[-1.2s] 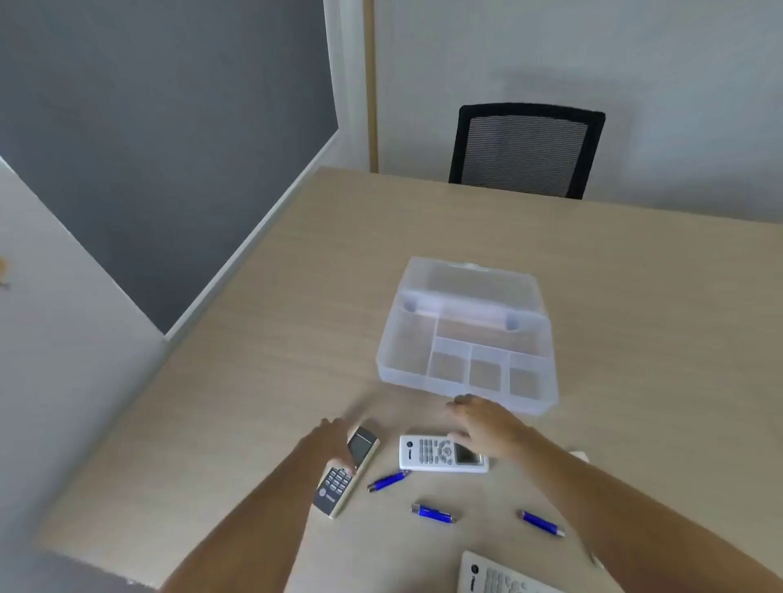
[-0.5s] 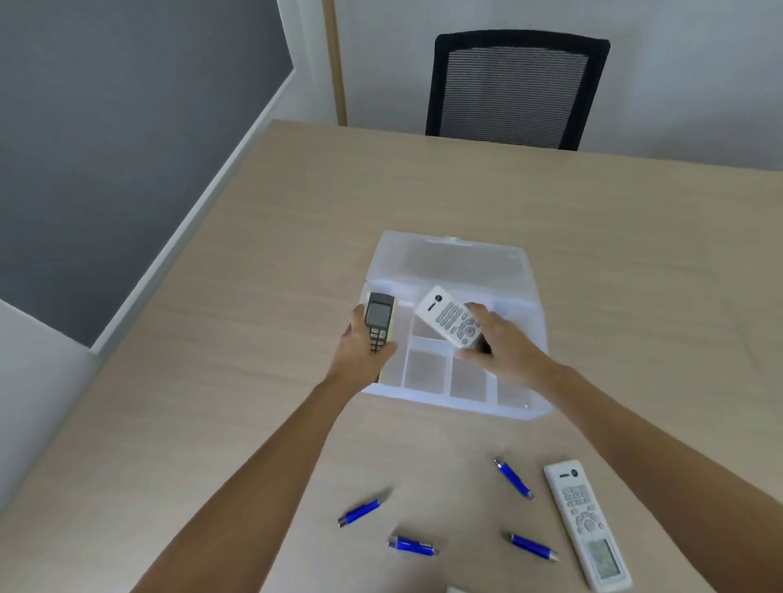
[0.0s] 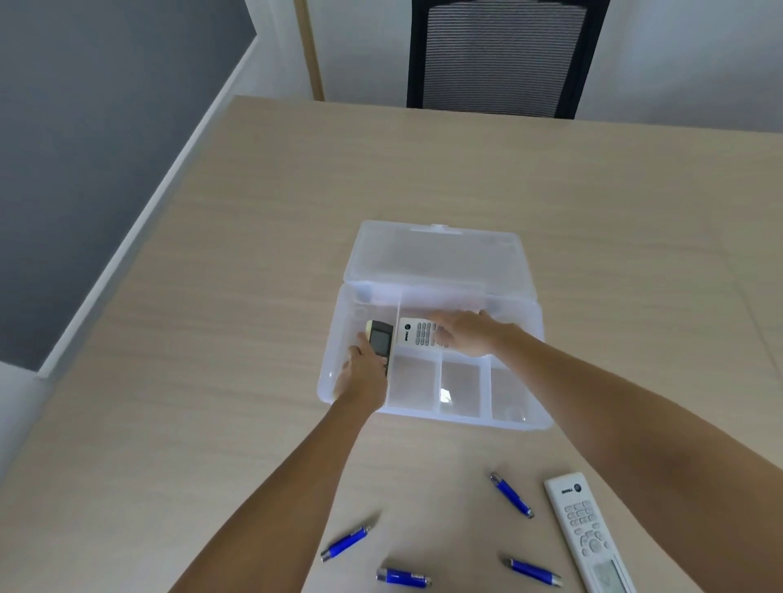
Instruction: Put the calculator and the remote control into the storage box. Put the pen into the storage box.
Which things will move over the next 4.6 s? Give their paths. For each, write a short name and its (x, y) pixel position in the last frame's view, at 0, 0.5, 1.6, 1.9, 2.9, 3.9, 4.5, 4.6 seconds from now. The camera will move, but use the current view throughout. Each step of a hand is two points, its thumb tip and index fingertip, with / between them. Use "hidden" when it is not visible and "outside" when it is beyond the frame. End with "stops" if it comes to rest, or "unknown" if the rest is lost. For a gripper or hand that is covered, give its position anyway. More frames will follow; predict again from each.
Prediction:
dark-faced calculator: (378, 350) (378, 356) (377, 367) stops
white remote control: (431, 333) (466, 350) (466, 350) (466, 350) hidden hidden hidden hidden
white remote control: outside outside (468, 354) (456, 326) hidden hidden hidden hidden
white remote control: (591, 539) (591, 539) (656, 405) (596, 343) (438, 331) (445, 332) stops
short blue pen: (346, 542) (346, 542) (346, 542) (346, 542) (346, 542) (419, 562) (394, 452) (396, 443)
short blue pen: (404, 577) (404, 577) (404, 577) hidden hidden (413, 578) (401, 457) (407, 447)
short blue pen: (511, 495) (511, 495) (511, 495) (511, 495) (511, 495) (522, 564) (516, 396) (500, 393)
short blue pen: (535, 571) (535, 571) (535, 571) (535, 571) (535, 571) (526, 567) (524, 377) (503, 372)
left hand: (374, 371)/(355, 338) (394, 381)/(392, 345) (472, 335)/(458, 328) (457, 319)/(461, 314) (329, 356)/(339, 313) outside/(392, 588) (395, 475)/(404, 483) (401, 469)/(412, 470)
right hand: (440, 331)/(425, 320) (518, 357)/(502, 346) (676, 424)/(644, 412) (614, 359)/(594, 340) (443, 319)/(453, 336) (538, 578)/(546, 583) (520, 383)/(532, 402) (503, 381)/(512, 389)

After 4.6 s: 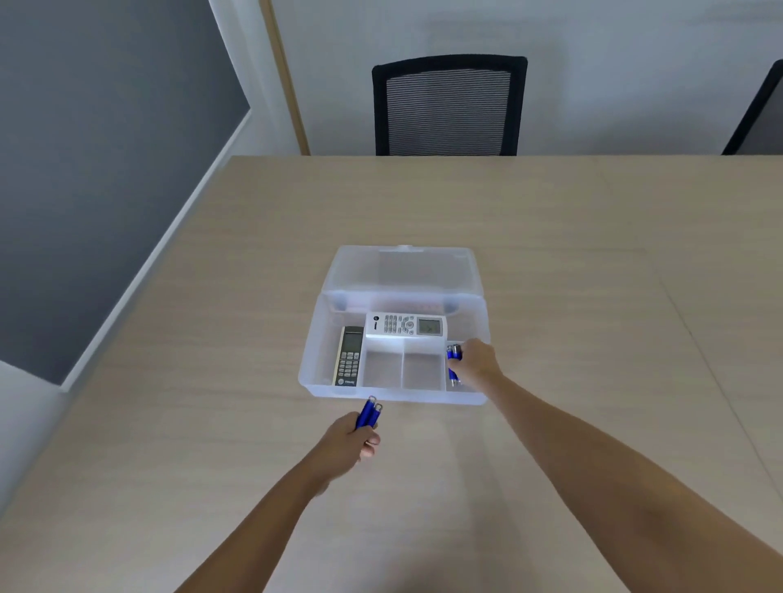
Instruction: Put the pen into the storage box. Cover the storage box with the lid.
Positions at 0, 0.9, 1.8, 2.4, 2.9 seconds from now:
short blue pen: (365, 413) hidden (448, 371) hidden hidden
short blue pen: (373, 416) hidden (454, 372) hidden hidden
short blue pen: (455, 353) hidden (476, 372) hidden hidden
translucent storage box lid: (404, 270) (404, 270) (405, 244) (404, 349) (399, 337)
left hand: (368, 432)/(377, 433) (472, 367)/(471, 340) (376, 395)/(303, 352) (354, 394)/(325, 376) (356, 384)/(315, 362)
right hand: (455, 361)/(462, 366) (468, 287)/(484, 283) (473, 249)/(479, 256) (456, 400)/(478, 381) (436, 393)/(483, 370)

